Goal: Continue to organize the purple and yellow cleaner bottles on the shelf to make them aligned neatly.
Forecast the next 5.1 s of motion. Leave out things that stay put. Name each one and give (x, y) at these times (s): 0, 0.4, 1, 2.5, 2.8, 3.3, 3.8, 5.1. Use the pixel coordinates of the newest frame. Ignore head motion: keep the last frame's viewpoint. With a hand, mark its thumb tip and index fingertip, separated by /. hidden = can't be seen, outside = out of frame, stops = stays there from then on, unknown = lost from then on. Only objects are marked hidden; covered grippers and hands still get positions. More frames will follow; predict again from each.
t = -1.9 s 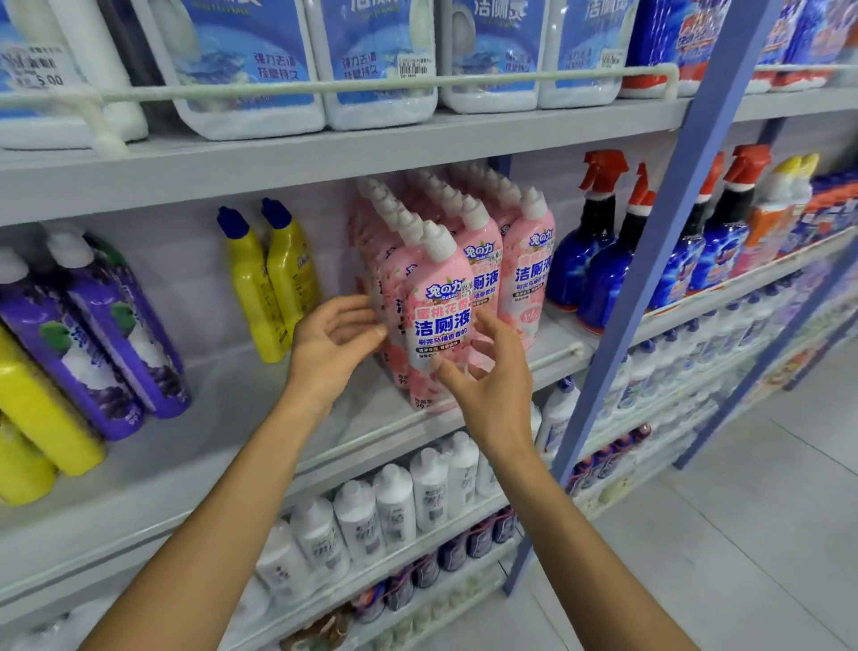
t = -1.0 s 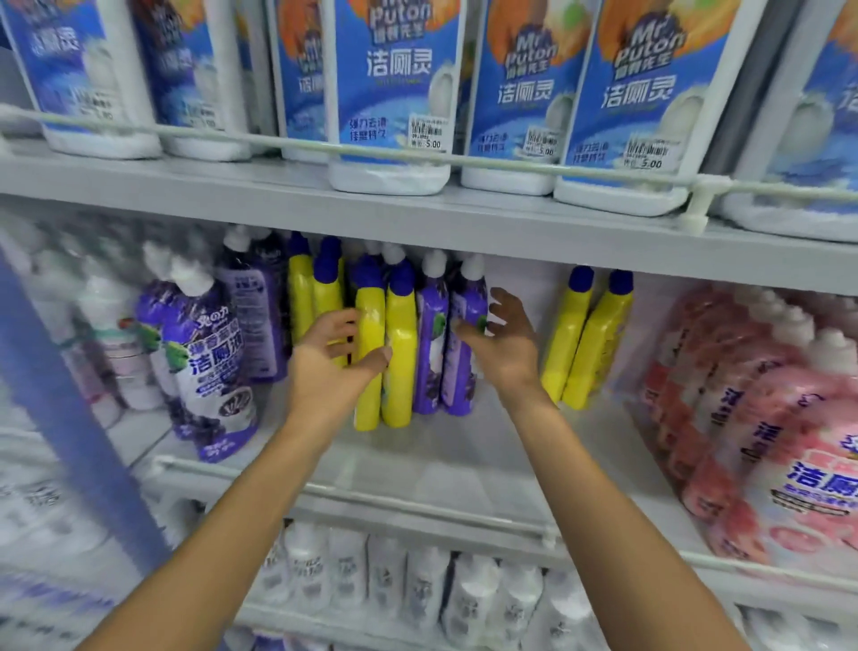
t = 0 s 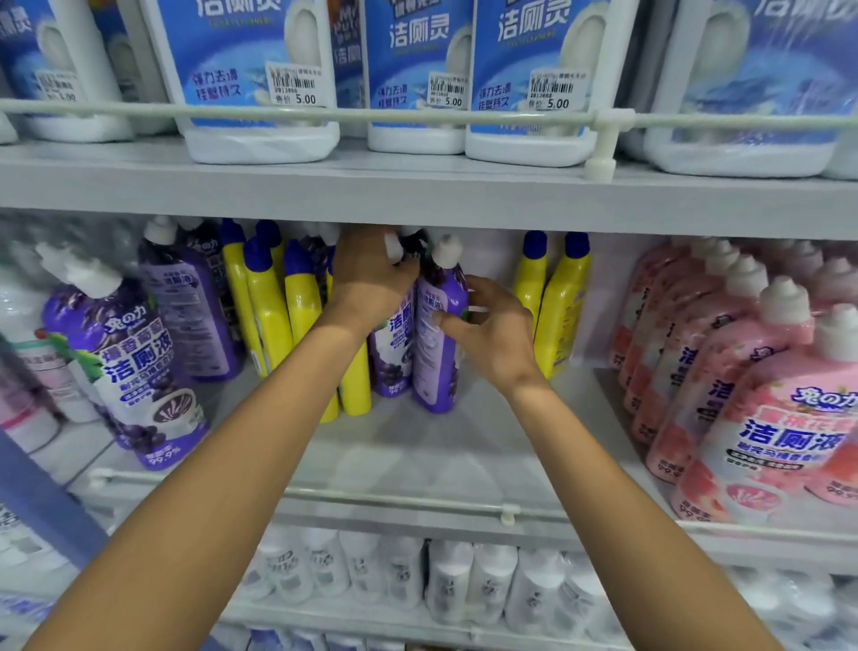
purple cleaner bottle: (391, 333) (424, 337) (439, 342) (435, 312) stops
purple cleaner bottle: (438, 329) (490, 346) (497, 344) (472, 308) stops
yellow bottle with blue cap: (528, 282) (528, 282) (528, 282) (536, 312) (526, 304) (534, 328) (373, 381) (204, 338)
yellow bottle with blue cap: (563, 303) (563, 303) (563, 303) (562, 316) (556, 321) (564, 337) (415, 380) (242, 352)
left hand: (410, 257)/(397, 255) (437, 281)/(436, 265) (453, 362)/(429, 335) (587, 276)/(559, 245) (556, 294)/(535, 283) (551, 322)/(543, 313) (385, 376)/(356, 347) (208, 368)/(184, 341)
right hand: (440, 314)/(457, 285) (496, 334)/(508, 296) (491, 341)/(516, 320) (575, 282)/(606, 261) (563, 303)/(578, 281) (565, 317)/(575, 297) (404, 370)/(407, 334) (204, 332)/(215, 316)

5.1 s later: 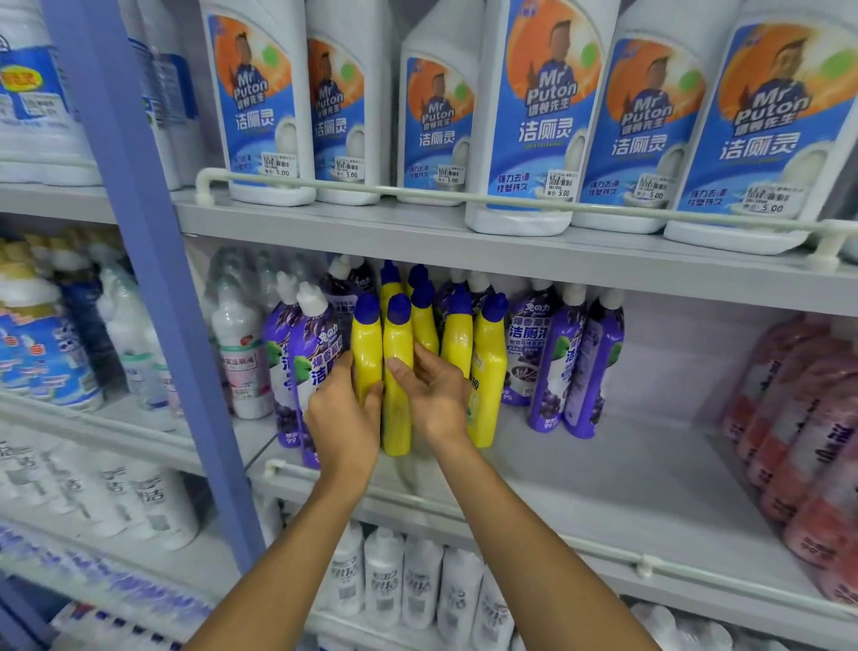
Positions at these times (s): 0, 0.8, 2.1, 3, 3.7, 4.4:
purple cleaner bottle: (558, 360) (558, 360) (593, 380) (592, 363) stops
purple cleaner bottle: (594, 366) (594, 366) (654, 387) (652, 369) (648, 369) (643, 367)
yellow bottle with blue cap: (367, 360) (364, 377) stops
left hand: (377, 385)/(363, 361) (562, 362)/(539, 325) (585, 396)/(579, 360) (586, 404)/(567, 383) (586, 405)/(569, 394) (581, 403)/(558, 386)
right hand: (386, 355)/(390, 343) (605, 346)/(629, 330) (628, 396)/(674, 367) (631, 402)/(670, 379) (627, 403)/(665, 383) (621, 401)/(657, 385)

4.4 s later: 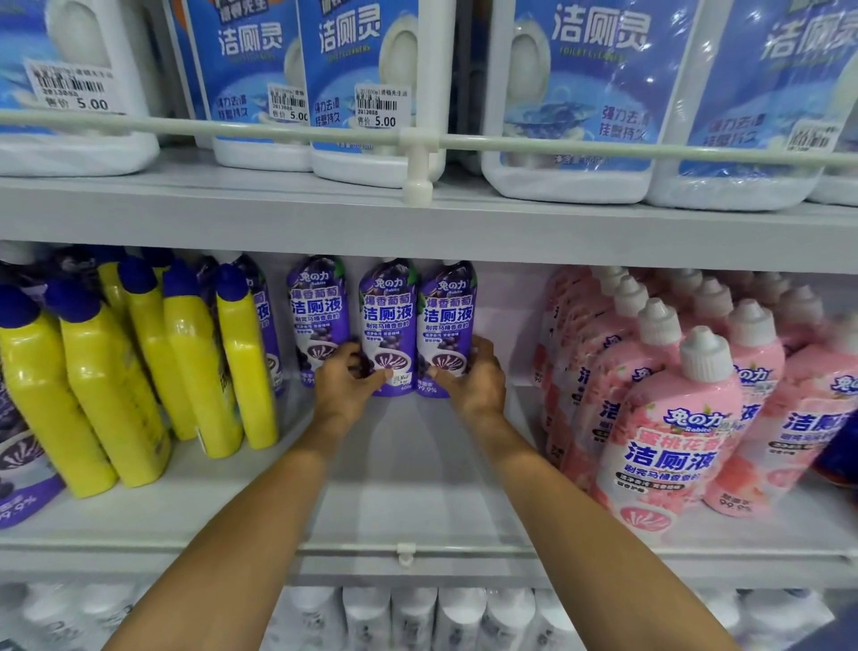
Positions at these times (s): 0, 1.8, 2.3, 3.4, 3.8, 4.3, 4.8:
purple cleaner bottle: (389, 329) (375, 291) (375, 291) (375, 291) (375, 291) (375, 291) hidden
purple cleaner bottle: (445, 329) (436, 277) (436, 277) (436, 277) (436, 277) (436, 277) hidden
purple cleaner bottle: (319, 319) (308, 331) (310, 340) (432, 385) (445, 377) (450, 356) (447, 343)
purple cleaner bottle: (16, 456) outside outside (350, 385) (367, 373) (380, 352) (385, 343)
left hand: (388, 376)/(367, 360) outside outside (344, 397)/(330, 355) (360, 424)/(357, 381) (376, 395)/(363, 366) (381, 383)/(364, 362)
right hand: (426, 368)/(465, 344) (296, 267)/(323, 255) (287, 291)/(308, 279) (401, 400)/(451, 356) (416, 442)/(455, 404) (426, 413)/(468, 375) (432, 392)/(468, 362)

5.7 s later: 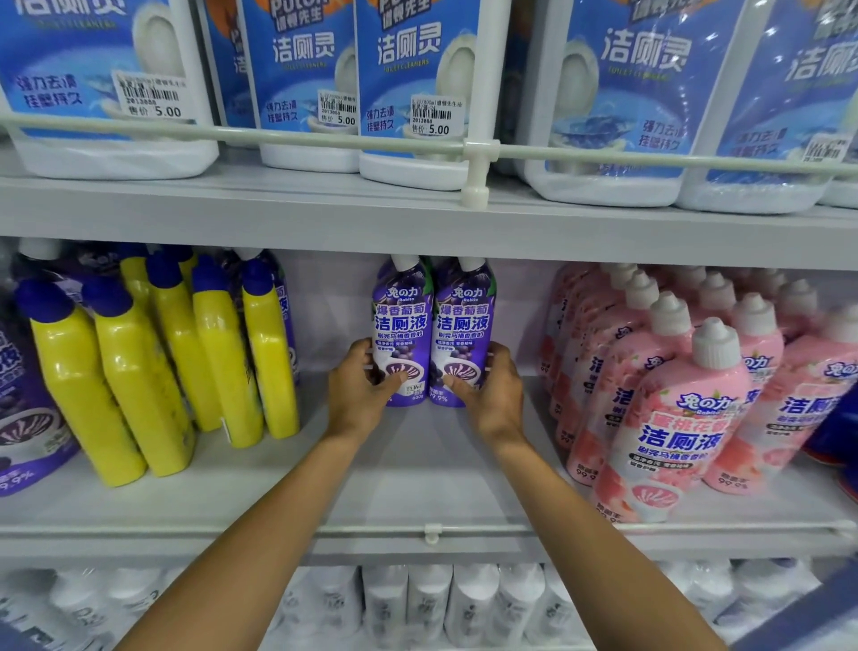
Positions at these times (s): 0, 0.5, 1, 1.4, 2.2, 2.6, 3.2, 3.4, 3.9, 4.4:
purple cleaner bottle: (461, 333) (463, 332) (464, 332) (430, 326) stops
purple cleaner bottle: (24, 409) (24, 409) (24, 409) (24, 409) outside outside outside outside (177, 408) (399, 380)
purple cleaner bottle: (279, 306) (279, 306) (279, 306) (279, 306) (279, 306) (279, 306) (293, 315) (304, 320) (358, 387) (470, 380)
left hand: (407, 371)/(379, 347) (407, 372)/(379, 348) (406, 371)/(379, 348) (335, 381)/(303, 341) outside outside outside outside (177, 408)/(140, 351) (400, 383)/(384, 339)
right hand: (446, 380)/(478, 352) (445, 377)/(478, 351) (445, 376)/(479, 352) (418, 369)/(457, 342) (226, 264)/(240, 246) (248, 237)/(249, 244) (275, 263)/(293, 267) (293, 256)/(319, 252) (356, 312)/(381, 281) (461, 374)/(497, 341)

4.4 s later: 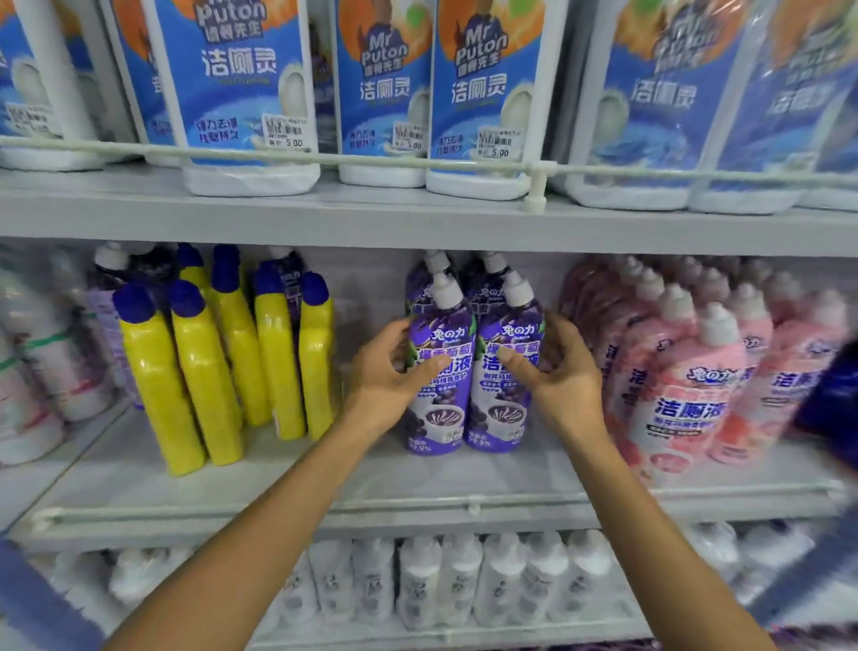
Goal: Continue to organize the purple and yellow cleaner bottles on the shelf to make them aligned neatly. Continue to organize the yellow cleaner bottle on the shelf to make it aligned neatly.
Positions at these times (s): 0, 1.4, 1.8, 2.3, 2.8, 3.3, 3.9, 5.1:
purple cleaner bottle: (438, 369) (439, 339) (440, 343) (414, 328) stops
purple cleaner bottle: (504, 366) (493, 340) (495, 341) (487, 342) stops
yellow bottle with blue cap: (279, 354) (279, 354) (279, 354) (279, 354) (284, 338) (245, 399) (80, 397) (152, 374)
yellow bottle with blue cap: (318, 357) (318, 357) (318, 357) (318, 357) (304, 364) (299, 385) (230, 395) (275, 367)
left hand: (441, 371)/(426, 333) (438, 394)/(412, 363) (428, 387)/(398, 349) (236, 340)/(182, 310) (302, 343)/(281, 318) (243, 401)/(233, 366) (80, 390)/(58, 356) (120, 327)/(119, 331)
right hand: (497, 361)/(525, 332) (479, 386)/(507, 363) (485, 387)/(513, 361) (310, 357)/(349, 304) (312, 333)/(337, 285) (301, 361)/(311, 309) (228, 362)/(252, 321) (283, 302)/(294, 299)

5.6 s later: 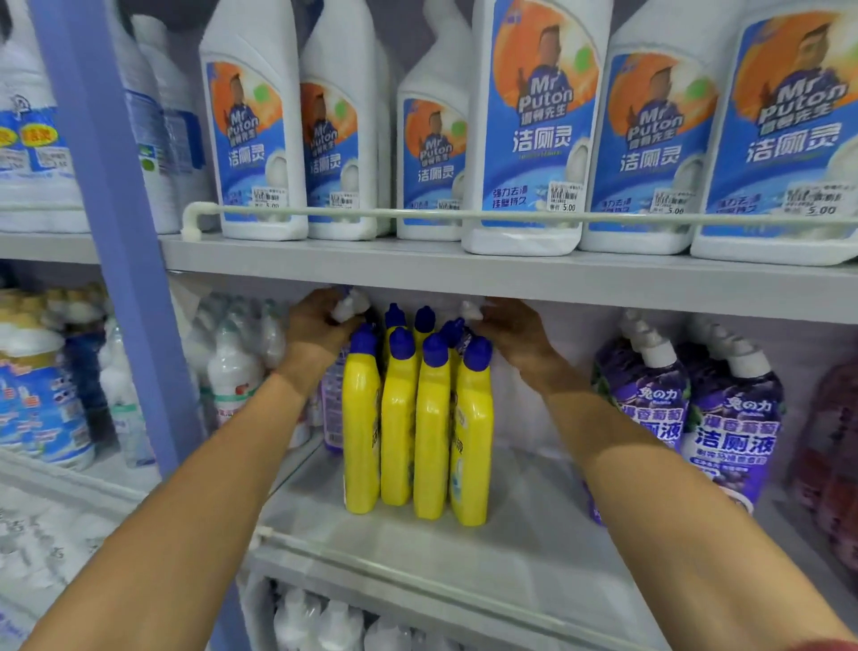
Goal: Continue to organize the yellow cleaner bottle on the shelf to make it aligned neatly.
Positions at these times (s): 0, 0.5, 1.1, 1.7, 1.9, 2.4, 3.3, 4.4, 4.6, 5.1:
purple cleaner bottle: (337, 376) (326, 380) (295, 427) (291, 441) (333, 423) (601, 474) (633, 472) (667, 463) (668, 449) (671, 453)
purple cleaner bottle: (468, 326) (500, 377) (552, 440) (564, 438) (573, 447) (701, 489) (720, 494) (744, 473) stops
left hand: (357, 319)/(343, 310) (321, 347)/(318, 327) (309, 361)/(289, 341) (322, 430)/(285, 386) (371, 417)/(333, 368) (626, 459)/(590, 405) (633, 461)/(622, 405) (662, 517)/(610, 465) (666, 508)/(613, 464) (665, 516)/(614, 458)
right hand: (471, 331)/(473, 320) (486, 349)/(502, 349) (538, 398)/(561, 368) (556, 414)/(594, 364) (562, 420)/(600, 362) (701, 466)/(726, 393) (727, 476)/(742, 436) (746, 516)/(782, 486) (740, 508)/(774, 482) (739, 514)/(777, 486)

